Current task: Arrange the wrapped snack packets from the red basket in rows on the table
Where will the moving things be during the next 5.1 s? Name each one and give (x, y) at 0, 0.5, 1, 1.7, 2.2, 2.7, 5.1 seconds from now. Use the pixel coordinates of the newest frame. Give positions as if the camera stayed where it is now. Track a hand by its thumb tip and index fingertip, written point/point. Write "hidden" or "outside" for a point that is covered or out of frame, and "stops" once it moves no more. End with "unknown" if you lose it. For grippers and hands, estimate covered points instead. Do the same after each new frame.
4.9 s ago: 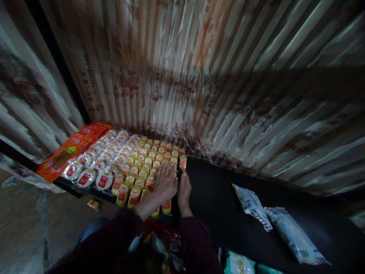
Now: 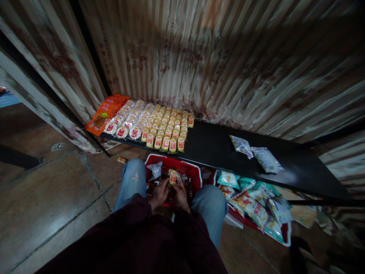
yellow snack packet with red label: (173, 177) (172, 178) (169, 178) (168, 178) (166, 179) (166, 180) (171, 180)
right hand: (174, 185)/(176, 178) (174, 183)/(174, 178) (172, 185)/(173, 179) (171, 184)/(170, 181) stops

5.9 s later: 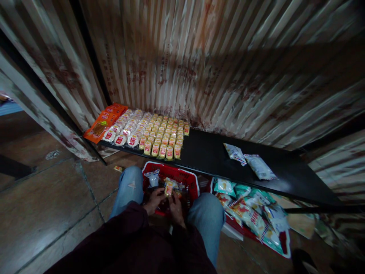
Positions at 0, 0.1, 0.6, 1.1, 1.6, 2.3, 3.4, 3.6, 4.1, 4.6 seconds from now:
yellow snack packet with red label: (169, 188) (169, 188) (172, 185) (175, 185) (175, 184) (176, 182) (173, 184) (174, 182) (176, 180) (180, 176)
left hand: (168, 194)/(166, 190) (169, 195)/(166, 189) (168, 194)/(169, 190) (170, 194)/(173, 189) (172, 191)/(173, 188) (172, 188)/(173, 186) (169, 190)/(170, 188) (168, 189)/(169, 187) (170, 187)/(171, 186) (174, 184)/(176, 182)
right hand: (169, 194)/(169, 189) (170, 193)/(169, 189) (173, 193)/(175, 188) (176, 192)/(178, 187) (176, 191)/(177, 187) (177, 189)/(176, 185) (174, 191)/(175, 186) (174, 190)/(177, 184) (176, 188)/(178, 181) (180, 184)/(182, 177)

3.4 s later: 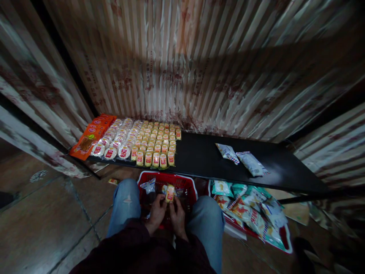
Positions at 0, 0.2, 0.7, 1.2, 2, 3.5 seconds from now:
yellow snack packet with red label: (170, 193) (170, 192) (172, 189) (175, 184) (182, 168) (185, 152)
left hand: (166, 201)/(167, 199) (165, 200)/(166, 197) (167, 198)/(168, 196) (170, 194)/(172, 191) (175, 180)/(180, 174) (183, 162)/(184, 156)
right hand: (171, 201)/(172, 195) (171, 200)/(174, 192) (173, 198)/(174, 190) (176, 193)/(179, 185) (183, 176)/(186, 170) (186, 159)/(186, 155)

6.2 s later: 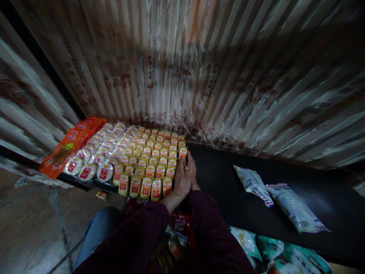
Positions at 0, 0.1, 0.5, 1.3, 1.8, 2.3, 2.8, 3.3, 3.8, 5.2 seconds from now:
right hand: (183, 160)/(186, 152) (183, 159)/(186, 151) (182, 157)/(185, 150) (183, 159)/(189, 153) (188, 170)/(193, 164) (196, 190)/(199, 180) (155, 239)/(154, 225) (159, 255)/(157, 255) (158, 252)/(157, 257) unknown

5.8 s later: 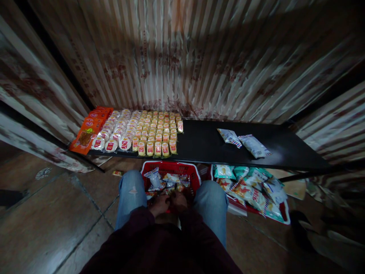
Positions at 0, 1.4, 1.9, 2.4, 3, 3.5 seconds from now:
yellow snack packet with red label: hidden (170, 193) (169, 193) (173, 190) (168, 184) (173, 183)
left hand: (167, 203)/(171, 201) (166, 199)/(171, 196) (165, 199)/(170, 196) (167, 197)/(168, 191) (165, 194)/(166, 189) (165, 197)/(169, 187)

